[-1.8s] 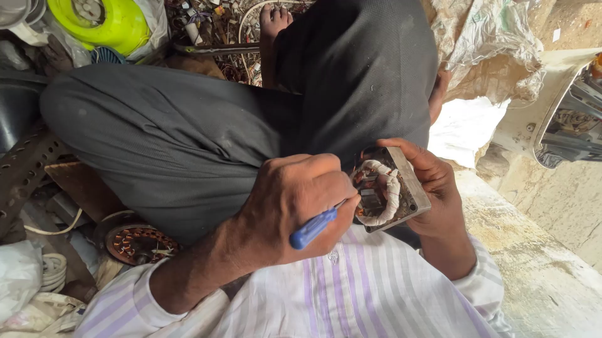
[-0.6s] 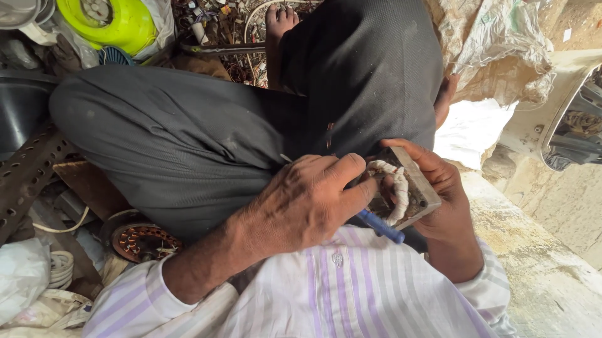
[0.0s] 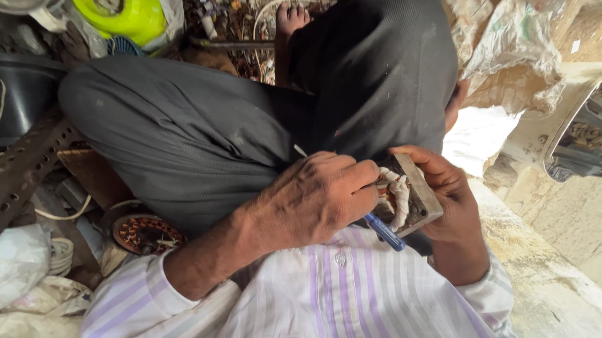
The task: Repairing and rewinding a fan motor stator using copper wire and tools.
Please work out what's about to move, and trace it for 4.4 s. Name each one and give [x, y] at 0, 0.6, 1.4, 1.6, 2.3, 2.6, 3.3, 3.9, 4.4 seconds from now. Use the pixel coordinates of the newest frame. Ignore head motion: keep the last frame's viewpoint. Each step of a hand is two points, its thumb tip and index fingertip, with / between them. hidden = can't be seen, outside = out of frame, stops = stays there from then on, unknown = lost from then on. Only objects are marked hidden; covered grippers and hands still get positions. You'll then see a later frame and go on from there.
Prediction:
blue-handled screwdriver: [373, 221] [313, 205] [325, 223] [335, 215] [331, 206] [336, 207] [345, 232] [335, 225] [328, 235]
left hand: [376, 199]/[356, 200] [336, 179]/[355, 156] [353, 210]/[367, 204] [366, 206]/[376, 197] [374, 207]/[373, 195] [379, 206]/[375, 193] [374, 217]/[362, 201] [369, 203]/[366, 194] [358, 204]/[333, 210]
right hand: [407, 192]/[399, 154] [405, 183]/[405, 143] [400, 193]/[397, 153] [407, 197]/[399, 154] [410, 196]/[397, 153] [416, 194]/[401, 153] [401, 188]/[396, 149] stops

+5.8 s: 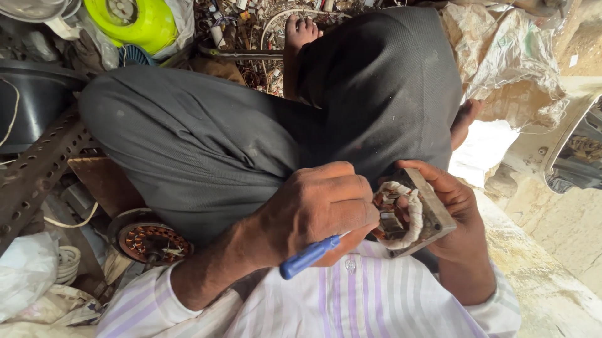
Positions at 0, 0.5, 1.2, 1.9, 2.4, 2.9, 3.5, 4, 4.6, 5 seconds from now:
square metal motor stator with taped windings: [413, 212] [411, 214] [413, 217] [416, 213] [465, 174] [462, 174] [448, 186] stops
blue-handled screwdriver: [324, 247] [355, 264] [309, 257] [396, 248] [434, 204] [421, 211] [320, 173] [368, 192] [371, 189] [378, 201]
left hand: [369, 225]/[362, 225] [381, 234]/[362, 234] [360, 223]/[369, 217] [382, 212]/[370, 217] [420, 180]/[406, 182] [421, 179]/[413, 176] [396, 178]/[392, 163] [415, 191]/[418, 180] [412, 187]/[413, 180] [411, 201]/[418, 187]
right hand: [406, 207]/[404, 167] [405, 212]/[404, 169] [413, 220]/[403, 171] [420, 222]/[413, 176] [481, 181]/[450, 133] [473, 173]/[450, 134] [436, 178]/[438, 140] [443, 185]/[445, 127] [463, 201]/[446, 135] [462, 194]/[448, 135]

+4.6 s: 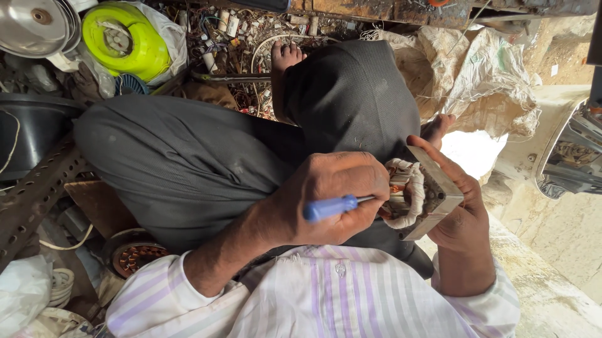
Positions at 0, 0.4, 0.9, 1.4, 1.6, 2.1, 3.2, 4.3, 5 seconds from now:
blue-handled screwdriver: [343, 204] [349, 215] [351, 217] [348, 218] [350, 218] [366, 229] [357, 221] [346, 224] [345, 223]
left hand: [380, 200]/[379, 195] [380, 213]/[383, 200] [381, 211]/[380, 199] [383, 212]/[384, 203] [382, 215]/[384, 203] [389, 222]/[394, 206] [384, 204]/[386, 195] [379, 206]/[376, 202] [377, 196]/[385, 194]
right hand: [433, 210]/[417, 148] [433, 203]/[419, 148] [429, 196]/[421, 145] [440, 199]/[424, 143] [430, 196]/[421, 143] [428, 194]/[423, 145] [434, 189]/[420, 141] [412, 186]/[415, 142] [414, 185]/[416, 137]

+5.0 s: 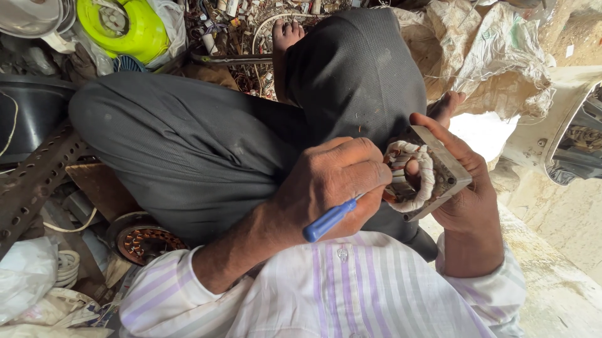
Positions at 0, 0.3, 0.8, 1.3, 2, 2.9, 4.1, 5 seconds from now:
square metal motor stator with taped windings: [425, 174] [418, 176] [417, 175] [422, 172] [413, 171] [423, 178] stops
blue-handled screwdriver: [344, 208] [354, 209] [360, 204] [340, 196] [343, 196] [355, 216] [346, 201] [350, 211]
left hand: [377, 181]/[385, 178] [376, 183]/[371, 185] [379, 184]/[366, 185] [375, 182]/[378, 179] [365, 176]/[362, 177] [384, 192]/[365, 193] [380, 182]/[381, 180] [385, 188]/[382, 183]
right hand: [416, 171]/[418, 121] [422, 186]/[417, 126] [427, 185]/[421, 132] [416, 171]/[422, 123] [428, 189]/[422, 130] [415, 172]/[420, 127] [408, 173]/[421, 127] [409, 176]/[419, 132]

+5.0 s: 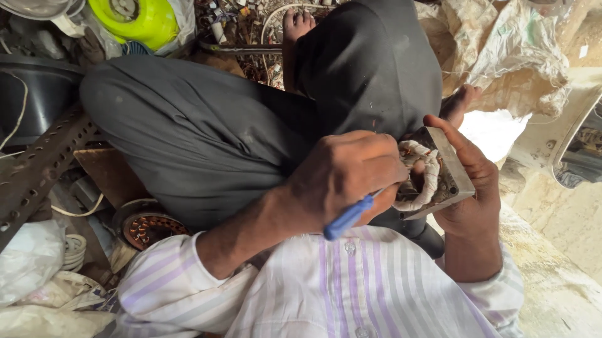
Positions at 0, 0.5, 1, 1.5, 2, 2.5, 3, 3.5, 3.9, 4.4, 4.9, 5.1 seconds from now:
square metal motor stator with taped windings: [432, 173] [426, 176] [424, 174] [426, 180] [421, 162] [399, 176] [388, 161] [408, 177] [412, 173] [437, 178] stops
blue-handled screwdriver: [361, 207] [361, 212] [351, 202] [400, 233] [384, 205] [375, 131] [391, 108] [419, 128] [426, 111] [262, 45] [365, 186] [370, 191]
left hand: [397, 184]/[395, 179] [387, 184]/[367, 187] [388, 176]/[385, 180] [384, 186]/[377, 183] [377, 166]/[360, 167] [374, 179]/[371, 137] [366, 143]/[367, 139] [393, 164]/[379, 156] [394, 154]/[387, 149] [265, 94]/[289, 119] [419, 172]/[418, 161] [420, 173]/[425, 161]
right hand: [421, 172]/[432, 128] [415, 176]/[428, 128] [413, 168]/[429, 124] [418, 179]/[428, 129] [428, 164]/[423, 126] [401, 172]/[414, 126] [397, 165]/[409, 120] [413, 170]/[402, 138] [411, 172]/[402, 136] [439, 192]/[411, 131] [431, 166]/[409, 132] [436, 165]/[413, 130]

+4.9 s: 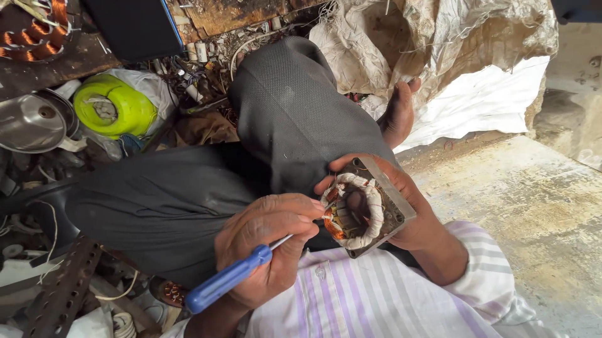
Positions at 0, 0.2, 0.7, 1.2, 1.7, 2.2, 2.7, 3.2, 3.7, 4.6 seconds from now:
blue-handled screwdriver: [254, 260] [263, 261] [285, 282] [308, 292] [333, 268] [276, 258] [292, 272] [284, 248] [295, 260] [337, 265]
left hand: [316, 225]/[302, 220] [321, 223]/[311, 217] [331, 226]/[324, 226] [332, 240]/[330, 236] [333, 246]/[327, 236] [328, 239]/[322, 239] [328, 240]/[326, 234] [328, 232]/[329, 224] [320, 244]/[317, 237] [332, 230]/[336, 217]
right hand: [358, 197]/[337, 166] [358, 197]/[336, 165] [357, 202]/[332, 170] [363, 211]/[337, 174] [357, 200]/[336, 173] [366, 203]/[341, 171] [359, 201]/[335, 173] [361, 209]/[332, 171] [355, 215]/[330, 172] [363, 213]/[337, 183]

